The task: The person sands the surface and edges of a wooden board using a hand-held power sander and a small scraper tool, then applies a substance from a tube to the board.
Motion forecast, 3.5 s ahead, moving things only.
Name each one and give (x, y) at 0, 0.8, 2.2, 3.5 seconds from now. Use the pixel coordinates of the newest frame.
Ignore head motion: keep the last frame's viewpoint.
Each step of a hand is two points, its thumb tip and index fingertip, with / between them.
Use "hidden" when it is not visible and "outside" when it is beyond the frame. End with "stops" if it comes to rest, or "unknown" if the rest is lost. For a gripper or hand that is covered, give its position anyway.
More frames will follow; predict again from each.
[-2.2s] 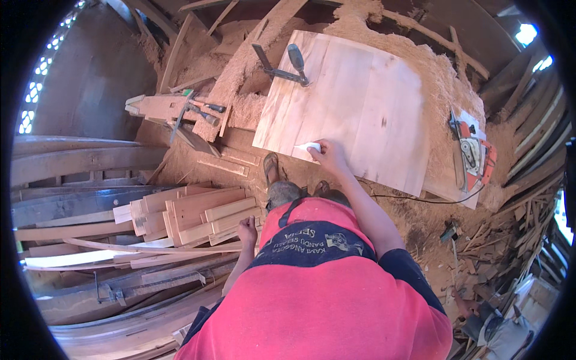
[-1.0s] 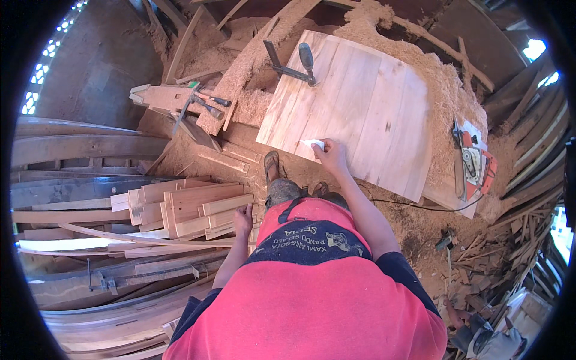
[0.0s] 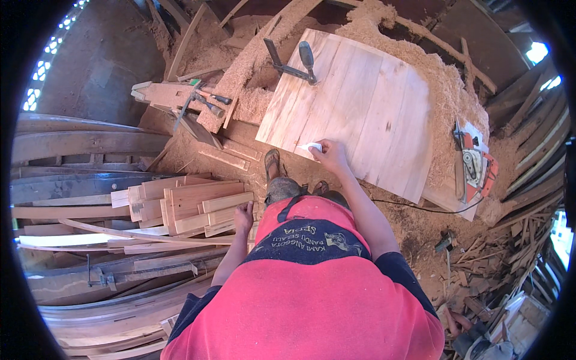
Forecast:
small white glue bottle: (313, 147) (311, 149) (316, 147) (391, 181)
right hand: (310, 149)/(313, 146) (308, 152)/(311, 148) (317, 150)/(318, 149) (392, 182)/(391, 182)

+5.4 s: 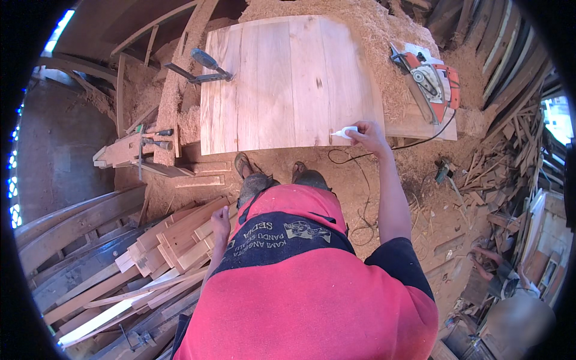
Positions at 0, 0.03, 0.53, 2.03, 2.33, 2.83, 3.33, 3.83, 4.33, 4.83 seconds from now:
small white glue bottle: (347, 132) (347, 132) (344, 138) (332, 142) (333, 141) (333, 140) (334, 140) (335, 139) (329, 142) (279, 156)
small white bottle cap: hidden hidden hidden hidden hidden hidden hidden hidden (231, 180) (248, 160)
left hand: (225, 205)/(224, 214) (225, 205)/(224, 214) (225, 205)/(224, 214) (227, 204)/(225, 213) (227, 204)/(226, 208) (226, 204)/(226, 209) (226, 204)/(226, 210) (226, 204)/(225, 214) (225, 183)/(227, 183) (240, 162)/(242, 159)
right hand: (348, 131)/(348, 132) (348, 131)/(348, 132) (343, 137)/(344, 137) (333, 142)/(335, 141) (333, 141)/(334, 141) (333, 139)/(334, 140) (334, 138)/(335, 140) (335, 139)/(335, 139) (329, 144)/(325, 140) (281, 158)/(276, 152)

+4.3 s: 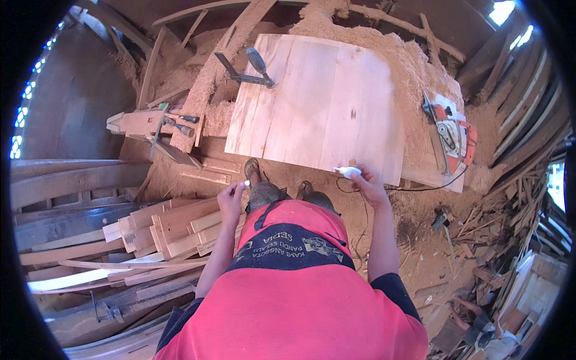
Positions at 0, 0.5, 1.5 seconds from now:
small white glue bottle: (350, 172) (304, 174) (281, 169)
small white bottle cap: (247, 184) (274, 170) (263, 162)
left hand: (241, 185)/(241, 186) (266, 170)/(268, 168) (258, 159)/(264, 161)
right hand: (350, 173)/(346, 168) (306, 176)/(302, 169) (269, 168)/(277, 162)

